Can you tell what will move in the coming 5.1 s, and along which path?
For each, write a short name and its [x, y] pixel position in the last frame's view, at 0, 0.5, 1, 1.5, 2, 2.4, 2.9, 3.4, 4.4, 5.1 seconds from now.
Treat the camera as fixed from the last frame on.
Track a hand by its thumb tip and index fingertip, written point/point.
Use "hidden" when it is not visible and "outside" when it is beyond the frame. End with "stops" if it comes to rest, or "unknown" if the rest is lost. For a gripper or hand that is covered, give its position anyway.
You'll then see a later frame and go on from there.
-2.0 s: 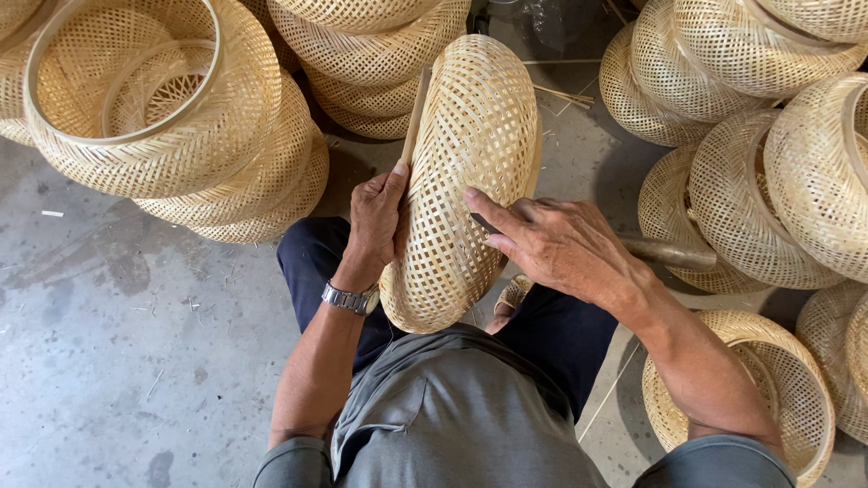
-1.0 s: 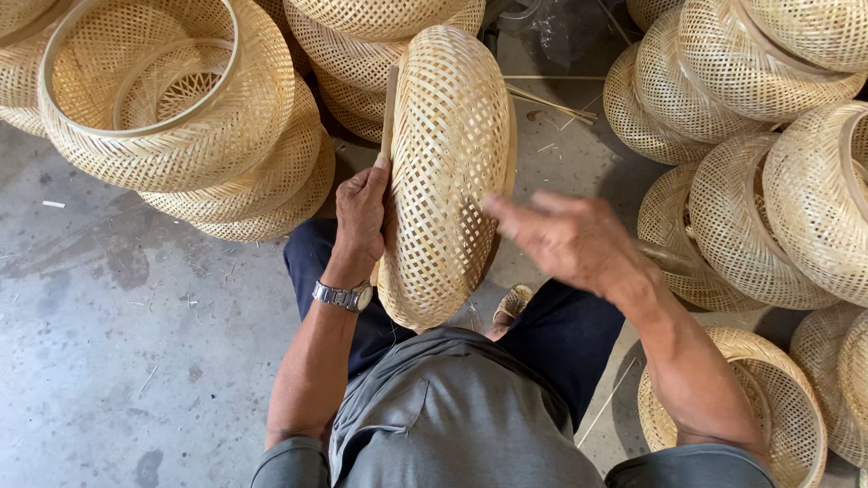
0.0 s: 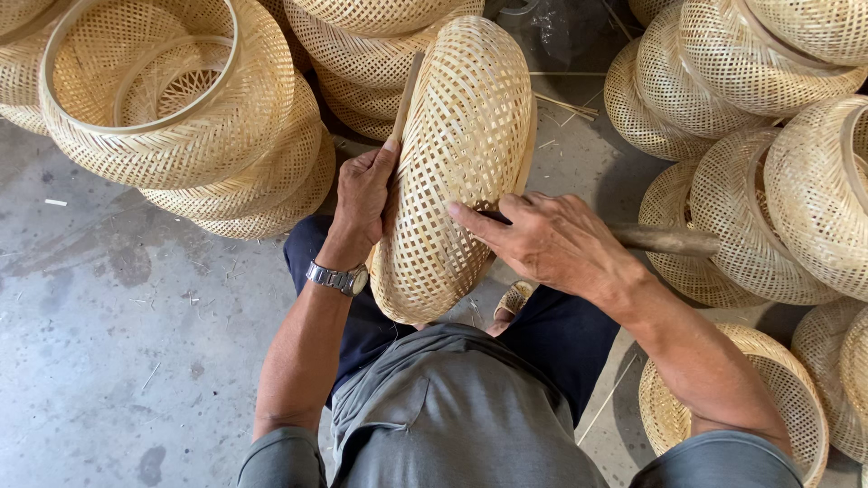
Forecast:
woven bamboo lampshade: [452, 169] [436, 161] [430, 144] [444, 159] [451, 186] [460, 188] [459, 170] [458, 169] [443, 154] [445, 168]
knife with wooden handle: [597, 233] [552, 290] [561, 281] [517, 279] [515, 270] [522, 259] hidden hidden [535, 295] [522, 260]
left hand: [389, 143]/[410, 153] [369, 135]/[388, 143] [345, 124]/[367, 135] [356, 128]/[374, 141] [372, 139]/[390, 146] [363, 201]/[388, 205] [377, 200]/[400, 208] [381, 204]/[402, 214] [361, 175]/[386, 184] [371, 148]/[394, 160]
right hand: [489, 238]/[450, 205] [473, 317]/[450, 297] [521, 237]/[524, 214] [477, 236]/[482, 234] [484, 224]/[490, 234] [499, 213]/[503, 222] [553, 212]/[539, 173] [496, 205]/[497, 156] [509, 253]/[505, 257] [494, 224]/[495, 215]

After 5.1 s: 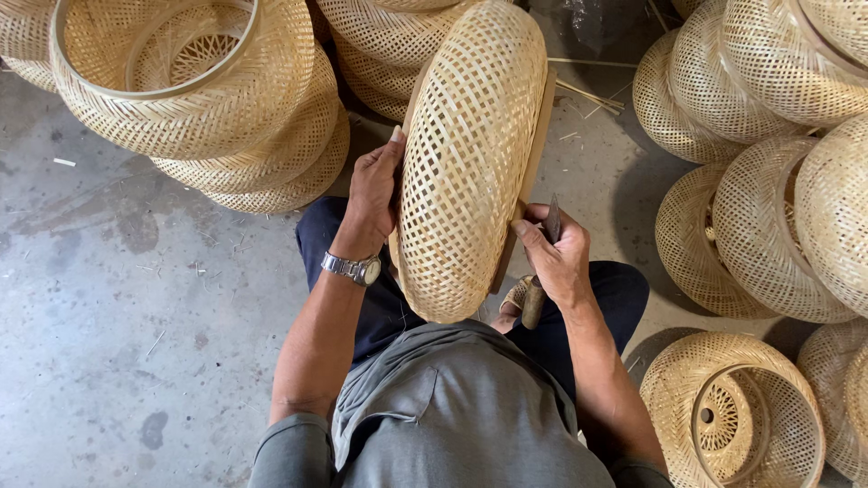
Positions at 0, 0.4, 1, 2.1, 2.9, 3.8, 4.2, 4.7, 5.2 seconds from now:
woven bamboo lampshade: [472, 161] [474, 171] [501, 177] [493, 183] [484, 183] [490, 160] [484, 163] [485, 180] [505, 189]
knife with wooden handle: [542, 263] [544, 258] [573, 233] [685, 235] [623, 266] [553, 278] [547, 265] [543, 260] [556, 253]
left hand: [397, 134]/[419, 148] [402, 139]/[425, 152] [431, 183]/[446, 189] [493, 202]/[489, 204] [485, 200]/[476, 204] [417, 151]/[433, 159] [410, 141]/[427, 146] [406, 147]/[421, 162] [412, 193]/[431, 207]
right hand: [518, 225]/[518, 214] [525, 208]/[522, 205] [570, 174]/[569, 176] [555, 237]/[538, 182] [520, 265]/[487, 247] [547, 229]/[539, 238] [533, 224]/[529, 234] [530, 215]/[527, 224] [554, 200]/[555, 210]

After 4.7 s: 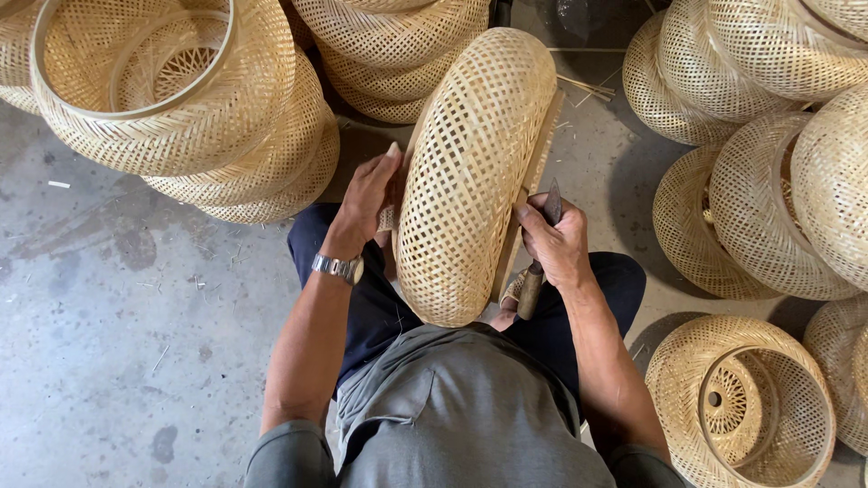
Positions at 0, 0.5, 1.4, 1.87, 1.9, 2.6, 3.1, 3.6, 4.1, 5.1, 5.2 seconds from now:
woven bamboo lampshade: [476, 176] [497, 184] [498, 146] [482, 135] [482, 135] [468, 131] [466, 124] [467, 127] [470, 139] [468, 148] [471, 156]
knife with wooden handle: [540, 252] [552, 244] [593, 250] [551, 253] [551, 253] [548, 305] [540, 263] [534, 299] [530, 277] [542, 264] [546, 260]
left hand: [395, 150]/[412, 163] [405, 195]/[426, 208] [399, 176]/[425, 178] [387, 172]/[412, 175] [387, 172]/[412, 175] [372, 169]/[396, 170] [373, 173]/[399, 170] [375, 175]/[402, 179] [382, 178]/[408, 183] [387, 149]/[409, 154] [389, 147]/[412, 152]
right hand: [522, 207]/[521, 217] [546, 191]/[547, 200] [561, 218]/[561, 208] [508, 233]/[515, 214] [507, 233]/[516, 215] [559, 260]/[538, 251] [542, 256]/[540, 212] [505, 259]/[528, 199] [516, 244]/[530, 210] [522, 225]/[524, 222] [524, 222]/[523, 218]

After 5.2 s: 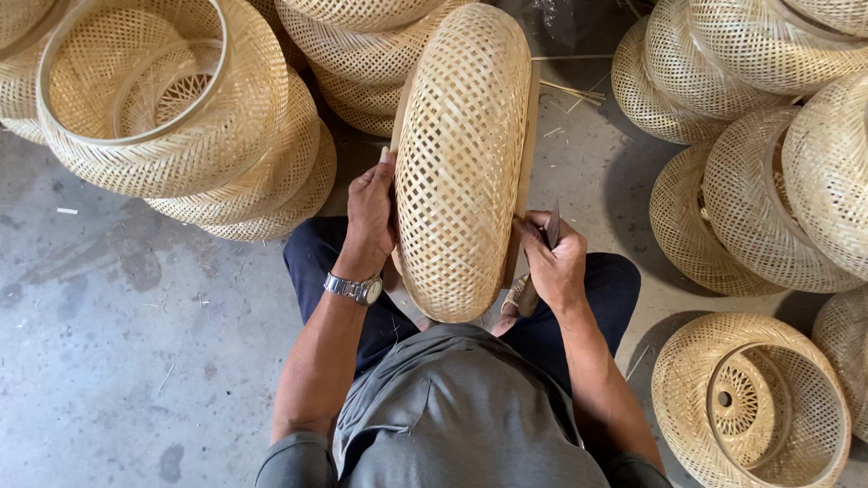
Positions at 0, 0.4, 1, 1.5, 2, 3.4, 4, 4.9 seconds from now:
woven bamboo lampshade: [464, 163] [471, 178] [518, 188] [525, 185] [492, 161] [497, 188] [475, 186] [470, 184]
knife with wooden handle: [542, 260] [546, 253] [584, 232] [603, 231] [566, 281] [592, 274] [612, 257] [658, 218]
left hand: [384, 158]/[406, 161] [395, 158]/[414, 158] [429, 203]/[443, 216] [448, 207]/[467, 206] [440, 180]/[457, 190] [480, 210]/[489, 207] [503, 227]/[501, 219] [514, 234]/[507, 220]
right hand: [519, 224]/[517, 220] [523, 212]/[521, 212] [580, 182]/[577, 185] [604, 174]/[601, 179] [565, 231]/[549, 235] [583, 225]/[574, 227] [615, 201]/[607, 159] [533, 244]/[525, 186]

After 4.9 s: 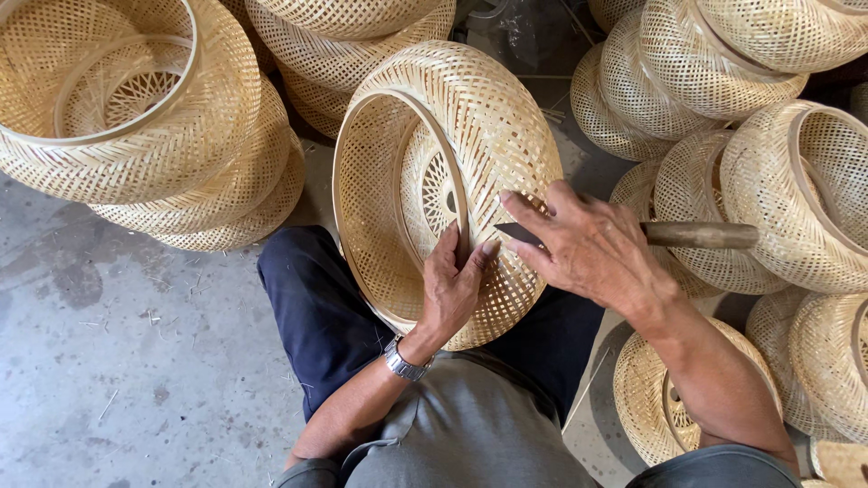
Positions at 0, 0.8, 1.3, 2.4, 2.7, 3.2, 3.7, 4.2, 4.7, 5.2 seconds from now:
woven bamboo lampshade: [448, 194] [443, 185] [433, 187] [429, 188] [427, 186] [429, 188] [414, 191] [432, 205] [448, 216] [463, 223]
knife with wooden handle: [627, 233] [588, 258] [576, 307] [552, 317] [559, 315] [559, 318] [589, 256] [591, 249] [596, 373] [623, 354]
left hand: [491, 244]/[482, 230] [479, 250]/[480, 242] [485, 254]/[487, 243] [481, 255]/[481, 241] [476, 253]/[481, 248] [465, 230]/[471, 241] [441, 185]/[442, 178] [430, 185]/[448, 180] [455, 200]/[467, 203] [457, 203]/[469, 207]
right hand: [511, 255]/[504, 199] [540, 253]/[529, 204] [516, 298]/[510, 227] [497, 316]/[501, 229] [503, 313]/[498, 229] [505, 314]/[491, 233] [538, 258]/[560, 208] [546, 270]/[576, 194] [625, 321]/[601, 303] [646, 324]/[643, 288]

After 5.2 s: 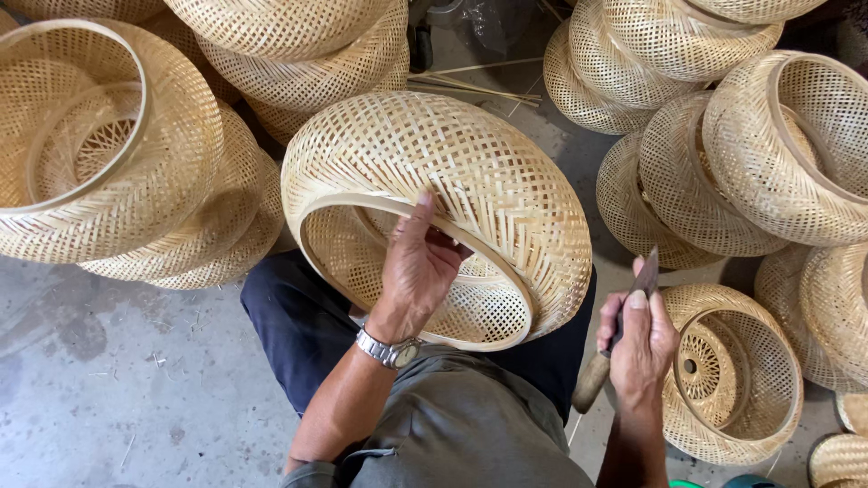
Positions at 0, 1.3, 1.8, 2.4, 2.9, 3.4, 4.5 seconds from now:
knife with wooden handle: [617, 329] [509, 315] [508, 318] [507, 312] [515, 316] [536, 327] [528, 328]
left hand: [428, 200]/[441, 202] [466, 217]/[481, 228] [465, 220]/[479, 223] [467, 220]/[482, 225] [466, 218]/[478, 227] [466, 220]/[479, 222] [477, 229]/[481, 228]
right hand: [636, 297]/[632, 260] [484, 278]/[500, 233] [488, 278]/[499, 233] [488, 274]/[507, 233] [505, 273]/[512, 233] [531, 267]/[520, 229] [512, 284]/[512, 245]

